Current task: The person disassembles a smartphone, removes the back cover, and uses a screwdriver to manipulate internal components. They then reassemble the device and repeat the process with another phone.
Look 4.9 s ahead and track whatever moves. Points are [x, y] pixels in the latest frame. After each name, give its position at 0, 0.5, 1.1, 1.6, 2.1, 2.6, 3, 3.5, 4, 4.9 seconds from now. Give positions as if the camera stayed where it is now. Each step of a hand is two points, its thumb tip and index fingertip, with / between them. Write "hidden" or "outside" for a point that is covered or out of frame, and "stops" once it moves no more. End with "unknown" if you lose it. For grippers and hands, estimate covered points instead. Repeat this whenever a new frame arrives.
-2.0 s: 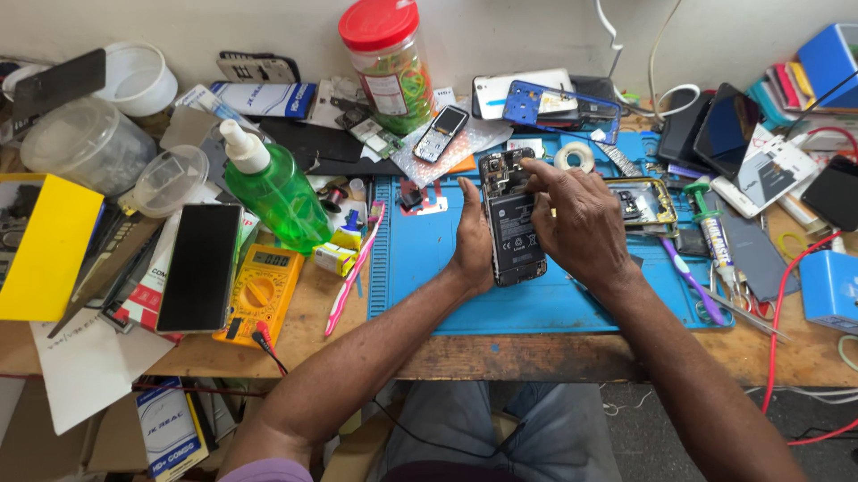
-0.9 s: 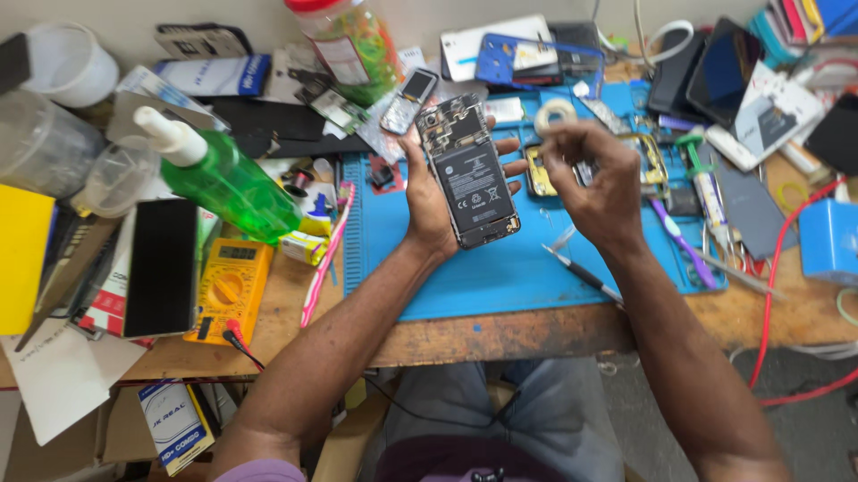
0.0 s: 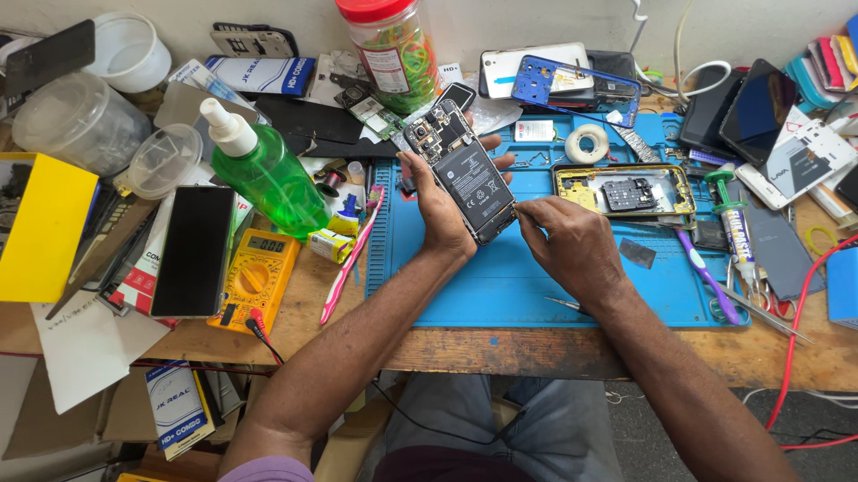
black smartphone with exposed battery: [459, 171] [459, 168] [461, 168] [462, 168] [460, 168] [483, 151] [474, 169] [476, 164] [480, 164] [343, 103]
left hand: [401, 156]/[467, 118] [394, 150]/[467, 117] [392, 148]/[473, 115] [389, 146]/[473, 114] [386, 147]/[471, 114] [439, 141]/[440, 118] [413, 144]/[494, 117] [420, 140]/[495, 114] [430, 139]/[490, 121] [308, 125]/[345, 72]
right hand: [518, 218]/[520, 207] [522, 208]/[521, 204] [528, 207]/[525, 208] [529, 208]/[524, 210] [530, 207]/[525, 209] [518, 213]/[521, 187] [495, 239]/[505, 205] [535, 197]/[533, 178] [548, 192]/[546, 176] [515, 226]/[509, 212]

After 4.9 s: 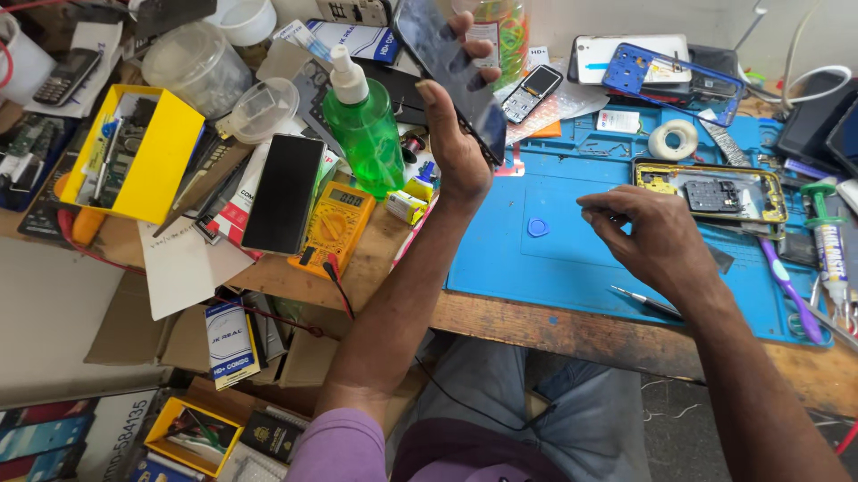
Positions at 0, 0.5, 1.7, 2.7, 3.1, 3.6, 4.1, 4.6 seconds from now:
black smartphone with exposed battery: [450, 74] [520, 115] [609, 215] [615, 226] stops
small dark pry card: [721, 260] [721, 260] [763, 201] [702, 151] [703, 157] [678, 155] [668, 152] [679, 153]
left hand: [416, 90]/[456, 44] [476, 92]/[540, 67] [578, 161]/[659, 181] [586, 171]/[668, 194] [590, 172]/[665, 199] [595, 171]/[662, 213] stops
right hand: [589, 221]/[584, 206] [805, 210]/[803, 189] [756, 217]/[794, 165] [696, 166]/[705, 145] [685, 170]/[691, 145] [664, 168]/[664, 142] stops

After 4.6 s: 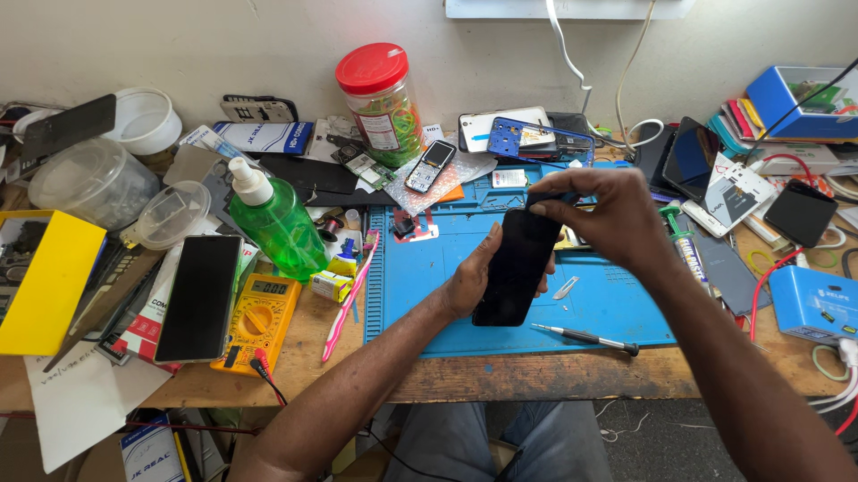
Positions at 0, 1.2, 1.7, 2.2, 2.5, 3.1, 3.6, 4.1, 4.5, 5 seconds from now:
black smartphone with exposed battery: [516, 268] [512, 265] [513, 267] [490, 240] [502, 257] [503, 259] [505, 263] [508, 268] stops
small dark pry card: [546, 199] [556, 194] [570, 196] [587, 198] [575, 201] [565, 205] [573, 206] [579, 214] [572, 228] [567, 236]
left hand: [491, 222]/[550, 243] [487, 222]/[550, 237] [487, 224]/[545, 239] [452, 203]/[524, 204] [471, 218]/[534, 223] [473, 224]/[532, 229] [475, 229]/[535, 237] [483, 242]/[538, 248] [488, 249]/[542, 255] [487, 248]/[540, 249]
right hand: [537, 211]/[534, 193] [544, 212]/[537, 200] [553, 216]/[549, 203] [577, 212]/[574, 196] [564, 215]/[564, 201] [563, 214]/[562, 200] [560, 214]/[552, 204] [565, 228]/[552, 219] [572, 239]/[556, 230] [565, 240]/[566, 227]

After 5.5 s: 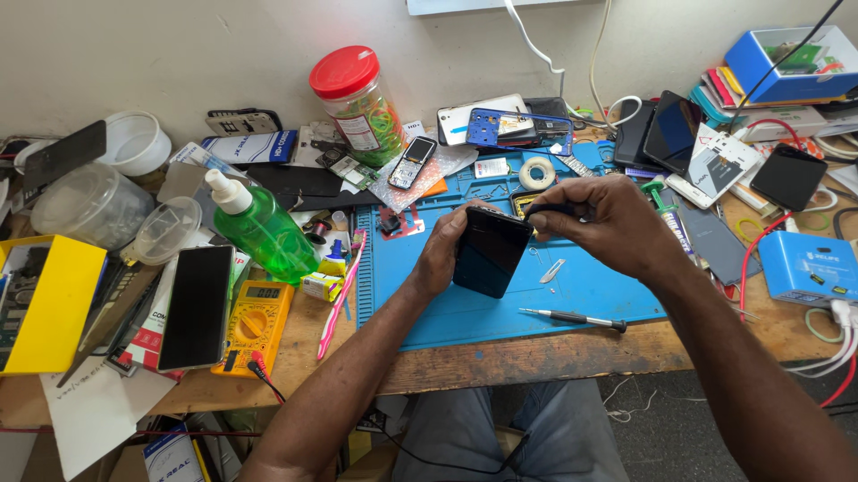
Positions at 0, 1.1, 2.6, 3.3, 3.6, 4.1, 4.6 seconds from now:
black smartphone with exposed battery: [491, 252] [471, 238] [470, 235] [470, 235] [471, 235] [474, 242] [482, 246]
small dark pry card: [547, 210] [523, 216] [509, 230] [502, 231] [502, 235] [501, 228] [507, 218]
left hand: [462, 212]/[502, 219] [495, 226]/[467, 181] [440, 188]/[445, 182] [441, 188]/[445, 181] [443, 189]/[447, 182] [454, 194]/[460, 191] [485, 210]/[472, 199]
right hand: [539, 223]/[531, 210] [519, 225]/[517, 217] [506, 238]/[507, 229] [504, 240]/[503, 230] [501, 240]/[502, 230] [498, 237]/[502, 224] [502, 228]/[507, 216]

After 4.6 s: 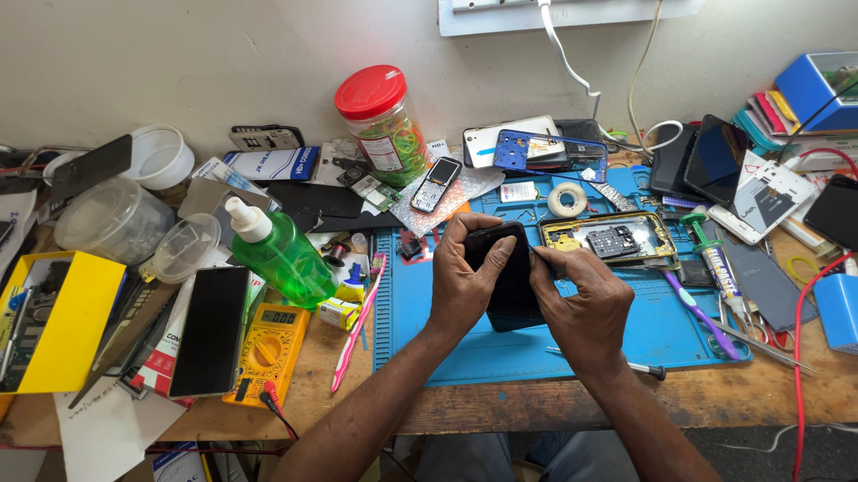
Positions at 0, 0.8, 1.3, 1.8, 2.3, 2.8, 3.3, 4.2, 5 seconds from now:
black smartphone with exposed battery: [508, 278] [511, 280] [510, 280] [512, 280] [514, 283] [516, 292] [518, 301] [522, 322] [535, 322]
small dark pry card: [536, 250] [544, 221] [535, 221] [530, 224] [541, 218] [543, 229] [532, 236] [556, 267] [556, 303]
left hand: [513, 241]/[498, 228] [510, 240]/[502, 229] [510, 242]/[503, 228] [513, 246]/[505, 231] [521, 250]/[509, 233] [533, 268]/[507, 233] [538, 281]/[510, 252] [539, 298]/[514, 279] [548, 324]/[539, 274]
right hand: [530, 260]/[536, 248] [541, 233]/[542, 220] [535, 233]/[537, 221] [536, 230]/[534, 219] [539, 236]/[532, 229] [547, 247]/[539, 243] [537, 255]/[528, 243] [551, 283]/[553, 266] [559, 314]/[561, 298]

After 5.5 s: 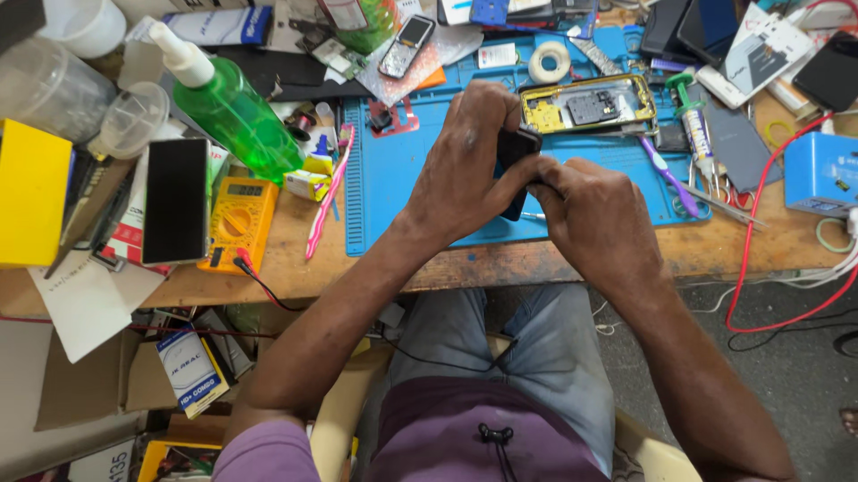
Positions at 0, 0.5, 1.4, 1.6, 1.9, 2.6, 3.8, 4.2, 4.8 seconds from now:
black smartphone with exposed battery: [516, 166] [526, 165] [508, 169] [503, 170] [506, 164] [497, 164] [510, 193] [507, 198] [498, 197]
small dark pry card: hidden hidden [576, 157] [561, 150] [536, 137] [507, 115] [583, 161] [561, 175] [540, 178]
left hand: [546, 160]/[511, 121] [558, 156]/[529, 122] [539, 171]/[507, 122] [545, 173]/[483, 127] [552, 172]/[482, 133] [555, 175]/[470, 138] [458, 205]/[477, 156] [460, 197]/[482, 156] [450, 202]/[457, 142]
right hand: [533, 188]/[541, 180] [530, 203]/[536, 202] [578, 171]/[580, 145] [567, 167]/[576, 143] [548, 154]/[551, 133] [516, 127]/[527, 124] [583, 173]/[591, 174] [565, 183]/[572, 180] [545, 187]/[550, 184]

